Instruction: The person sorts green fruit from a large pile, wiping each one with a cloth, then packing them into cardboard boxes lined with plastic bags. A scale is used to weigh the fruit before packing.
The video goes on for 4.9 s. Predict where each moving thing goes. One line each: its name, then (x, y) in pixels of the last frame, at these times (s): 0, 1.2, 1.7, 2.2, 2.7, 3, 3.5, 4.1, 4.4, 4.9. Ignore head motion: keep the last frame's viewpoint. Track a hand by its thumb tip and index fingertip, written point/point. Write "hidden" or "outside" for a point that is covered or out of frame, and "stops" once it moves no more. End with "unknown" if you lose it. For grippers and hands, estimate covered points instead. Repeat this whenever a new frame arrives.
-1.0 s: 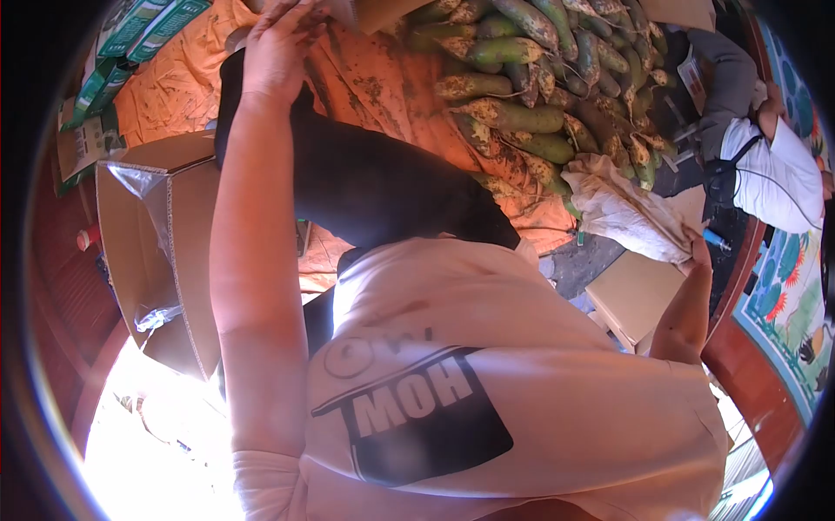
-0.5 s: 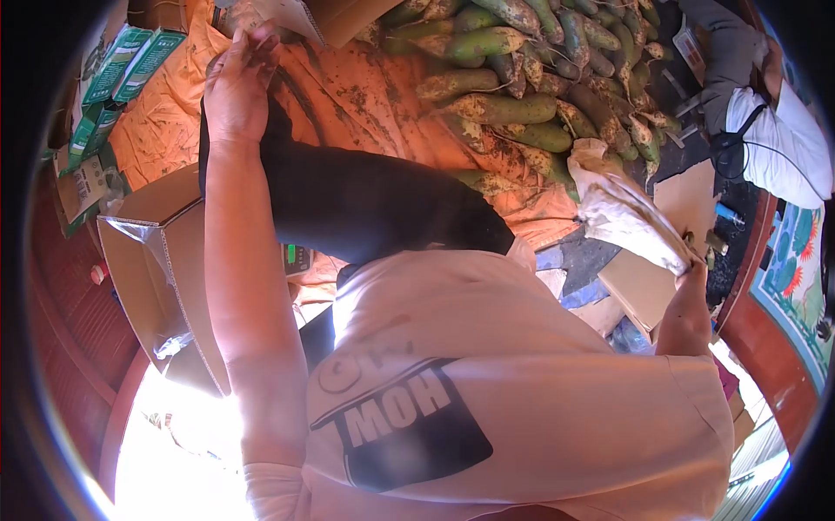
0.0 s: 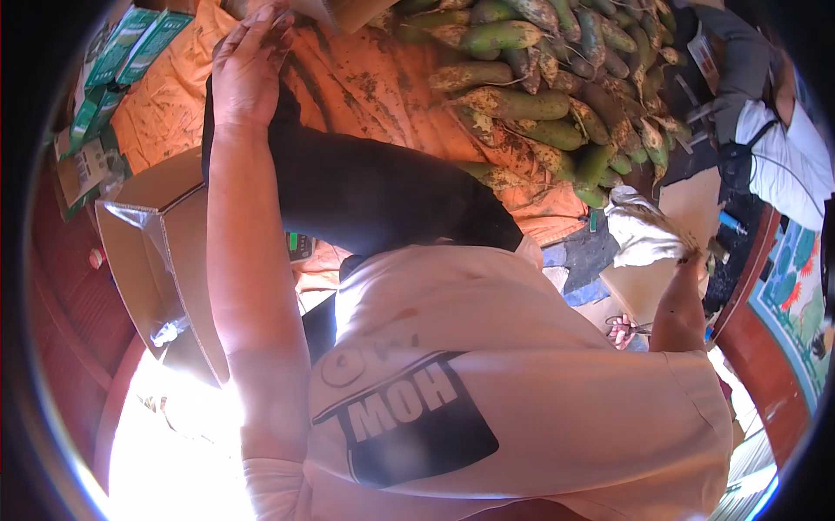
dirty white cloth: (642, 232) (580, 245) hidden hidden hidden hidden hidden hidden hidden hidden
large green radish: (491, 175) (491, 175) (469, 169) (476, 144) (407, 84) (388, 80) (356, 68) (310, 63) (267, 45) (273, 51)
left hand: (257, 19)/(268, 7) (223, 37)/(250, 17) (237, 27)/(269, 10) (288, 17)/(307, 8) (379, 17)/(403, 23) (363, 38)/(375, 46) (342, 15)/(365, 9) (311, 19)/(326, 8) (324, 11)/outside (341, 16)/(335, 15)
right hand: (696, 248)/(694, 248) (577, 166)/(597, 174) (486, 181)/(482, 160) (515, 170)/(504, 134) (496, 46)/(462, 81) (469, 91)/(462, 42) (452, 18)/(430, 52) (419, 9)/(398, 44) (395, 43)/outside (389, 28)/outside

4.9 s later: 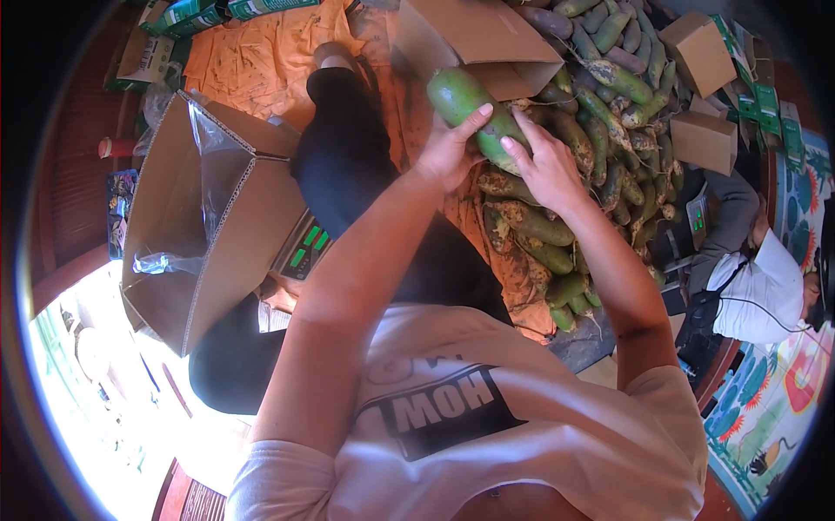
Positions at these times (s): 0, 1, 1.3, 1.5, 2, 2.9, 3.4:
large green radish: (483, 121) (481, 111) (478, 114) (481, 118) (545, 34) (203, 249) (244, 243)
clear plastic liner bag: (209, 195) (209, 195) (209, 195) (209, 195) (209, 195) (203, 275) (198, 277)
left hand: (490, 110)/(472, 100) (434, 84)/(460, 66) (438, 97)/(469, 70) (440, 94)/(474, 77) (369, 4)/outside (203, 322)/(206, 314) (191, 317)/(195, 300)
right hand: (512, 138)/(521, 109) (524, 185)/(547, 116) (535, 147)/(542, 133) (511, 168)/(545, 95) (561, 108)/(581, 41) (194, 243)/(189, 230) (246, 244)/(227, 234)

